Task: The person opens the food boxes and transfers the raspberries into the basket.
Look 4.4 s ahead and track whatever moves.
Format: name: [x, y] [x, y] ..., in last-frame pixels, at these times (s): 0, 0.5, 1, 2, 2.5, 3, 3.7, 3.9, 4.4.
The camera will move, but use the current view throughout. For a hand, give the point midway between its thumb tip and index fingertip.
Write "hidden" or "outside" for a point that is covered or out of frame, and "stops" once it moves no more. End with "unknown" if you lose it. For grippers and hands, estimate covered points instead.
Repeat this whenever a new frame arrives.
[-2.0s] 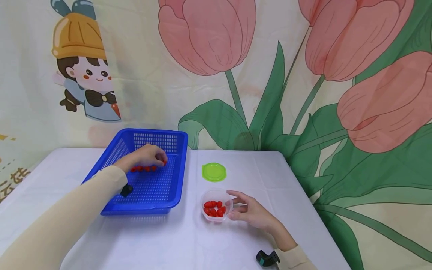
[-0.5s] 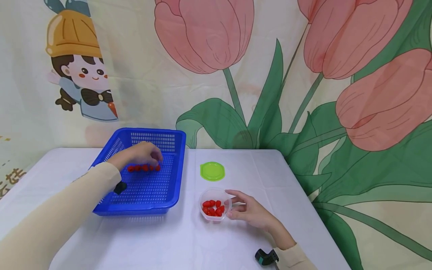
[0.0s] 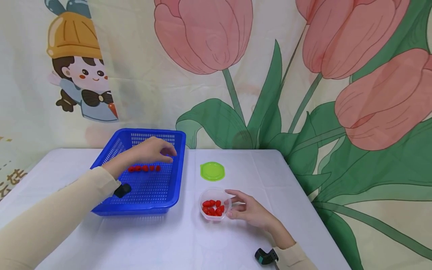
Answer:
left hand: [165, 159] [183, 171] [198, 187] [207, 205] [208, 208] stops

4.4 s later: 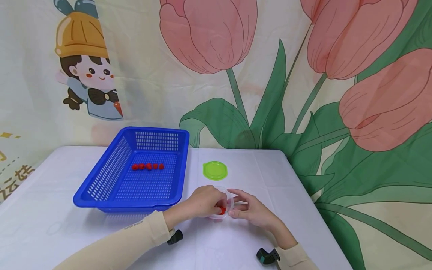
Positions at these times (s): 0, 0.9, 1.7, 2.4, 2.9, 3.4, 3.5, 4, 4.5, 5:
red raspberry: hidden [222, 207] [208, 178] [177, 148] [172, 153] [172, 162] [172, 163] [170, 166] [169, 169] [169, 169]
left hand: [212, 208] [210, 205] [198, 178] [168, 148] [164, 153] [163, 161] [163, 161] [162, 166] [162, 162] [171, 153]

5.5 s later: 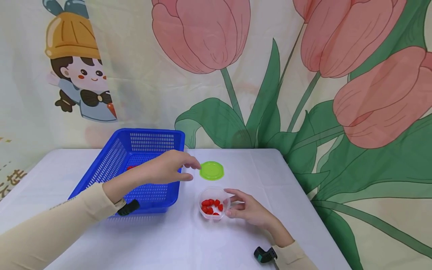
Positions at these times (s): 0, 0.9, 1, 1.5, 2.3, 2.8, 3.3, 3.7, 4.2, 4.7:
left hand: [186, 174] [199, 202] [199, 203] [198, 206] [197, 208] [195, 208] [196, 209] [196, 209] [196, 209] [198, 204]

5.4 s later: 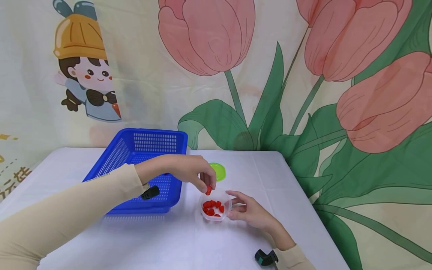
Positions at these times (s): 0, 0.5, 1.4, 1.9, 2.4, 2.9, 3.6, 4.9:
red raspberry: [209, 191] [198, 176] [150, 156] [140, 164] [135, 172] [129, 176] [129, 177] hidden
left hand: [199, 190] [188, 176] [143, 157] [133, 165] [128, 171] [121, 175] [122, 175] [181, 178]

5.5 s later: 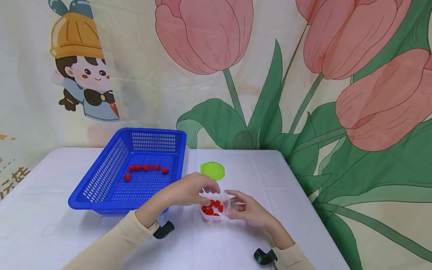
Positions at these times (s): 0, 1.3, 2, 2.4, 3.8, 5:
red raspberry: hidden hidden [216, 214] [216, 212] [177, 162] [147, 169]
left hand: [204, 198] [208, 214] [207, 213] [207, 210] [169, 163] [140, 170]

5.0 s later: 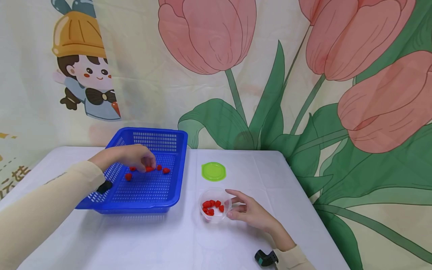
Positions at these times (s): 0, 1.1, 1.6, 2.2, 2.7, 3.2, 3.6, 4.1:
red raspberry: [149, 169] [137, 175] [139, 179] stops
left hand: [141, 170] [129, 176] [130, 176] [147, 167] [177, 168] [199, 183] [207, 200] [208, 206]

